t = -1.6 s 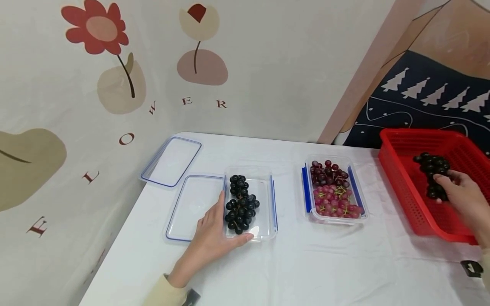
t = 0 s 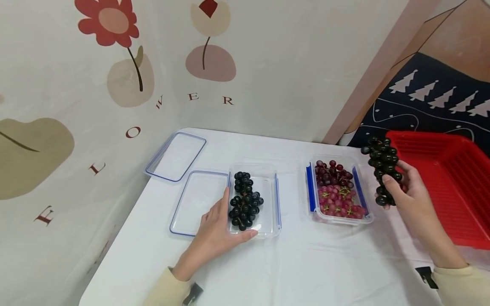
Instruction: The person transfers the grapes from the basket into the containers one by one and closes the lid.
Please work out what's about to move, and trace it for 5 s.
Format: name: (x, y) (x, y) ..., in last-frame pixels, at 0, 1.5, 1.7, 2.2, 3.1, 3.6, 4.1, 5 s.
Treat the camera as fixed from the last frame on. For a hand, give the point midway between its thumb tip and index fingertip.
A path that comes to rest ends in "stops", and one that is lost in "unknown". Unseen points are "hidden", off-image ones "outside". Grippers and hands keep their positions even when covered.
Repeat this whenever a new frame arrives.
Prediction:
bunch of dark green-black grapes: (384, 169) (286, 185) (275, 187) (267, 188) (261, 196) stops
right hand: (385, 168) (284, 183) (274, 185) (262, 184) (252, 196) (260, 204) (262, 210) (252, 188)

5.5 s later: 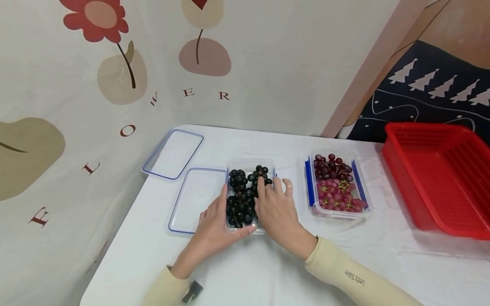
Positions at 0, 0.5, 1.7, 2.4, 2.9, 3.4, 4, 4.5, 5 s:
clear plastic lid with blue seal: (198, 200) (198, 200) (198, 200) (198, 201) (197, 201) (194, 203) (191, 190) (201, 183) (223, 182)
left hand: (232, 205) (232, 205) (190, 199) (173, 198) (170, 196) (165, 197) (158, 187) (170, 182) (191, 180)
right hand: (251, 188) (252, 188) (240, 191) (253, 195) (259, 201) (259, 201) (260, 201) (260, 201) (262, 194)

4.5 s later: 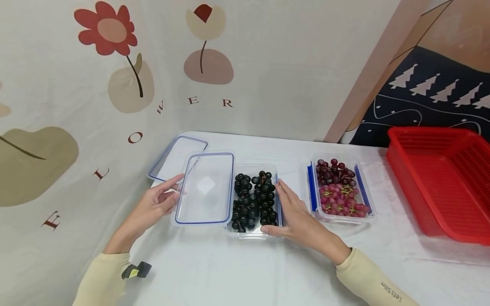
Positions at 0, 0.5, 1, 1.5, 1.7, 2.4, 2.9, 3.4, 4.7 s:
clear plastic lid with blue seal: (205, 187) (227, 186) (239, 185) (248, 187) (250, 186) (260, 159) (254, 181) (253, 189) (252, 198)
left hand: (175, 186) (195, 184) (208, 182) (216, 183) (218, 181) (218, 171) (216, 176) (225, 189) (221, 194)
right hand: (263, 205) (265, 198) (268, 184) (267, 186) (272, 184) (282, 175) (281, 181) (269, 193) (273, 193)

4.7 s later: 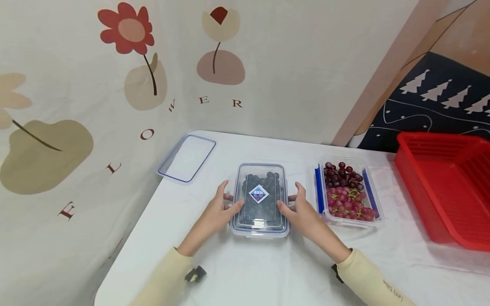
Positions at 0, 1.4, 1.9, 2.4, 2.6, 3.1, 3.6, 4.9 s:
left hand: (228, 193) (218, 186) (190, 172) (173, 163) (169, 159) (171, 156) (169, 156) (167, 160)
right hand: (281, 193) (273, 200) stops

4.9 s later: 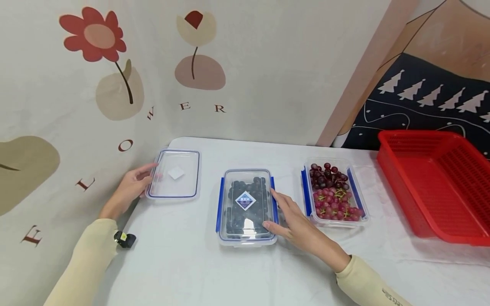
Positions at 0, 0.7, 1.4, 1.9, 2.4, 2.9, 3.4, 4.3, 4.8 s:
clear plastic lid with blue seal: (175, 174) (176, 176) (187, 170) (203, 168) (222, 172) (236, 176) (248, 179) (268, 184) (286, 185)
left hand: (148, 170) (149, 173) (158, 168) (174, 166) (192, 168) (208, 172) (219, 173) (238, 175) (253, 176)
right hand: (261, 206) (261, 206) (261, 206) (262, 205) (268, 203) (275, 189) (271, 177) (288, 177) (305, 176)

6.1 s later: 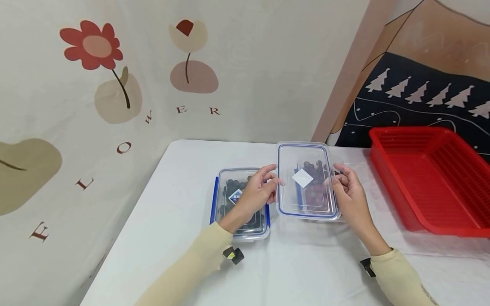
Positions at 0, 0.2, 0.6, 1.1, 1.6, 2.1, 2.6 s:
clear plastic lid with blue seal: (306, 180) (312, 178) (324, 169) (342, 161) (337, 177) (330, 180) (328, 181)
left hand: (272, 172) (278, 176) (287, 174) (296, 167) (304, 168) (303, 177) (300, 180)
right hand: (328, 171) (333, 171) (346, 170) (357, 170) (362, 179) (347, 182) (342, 182)

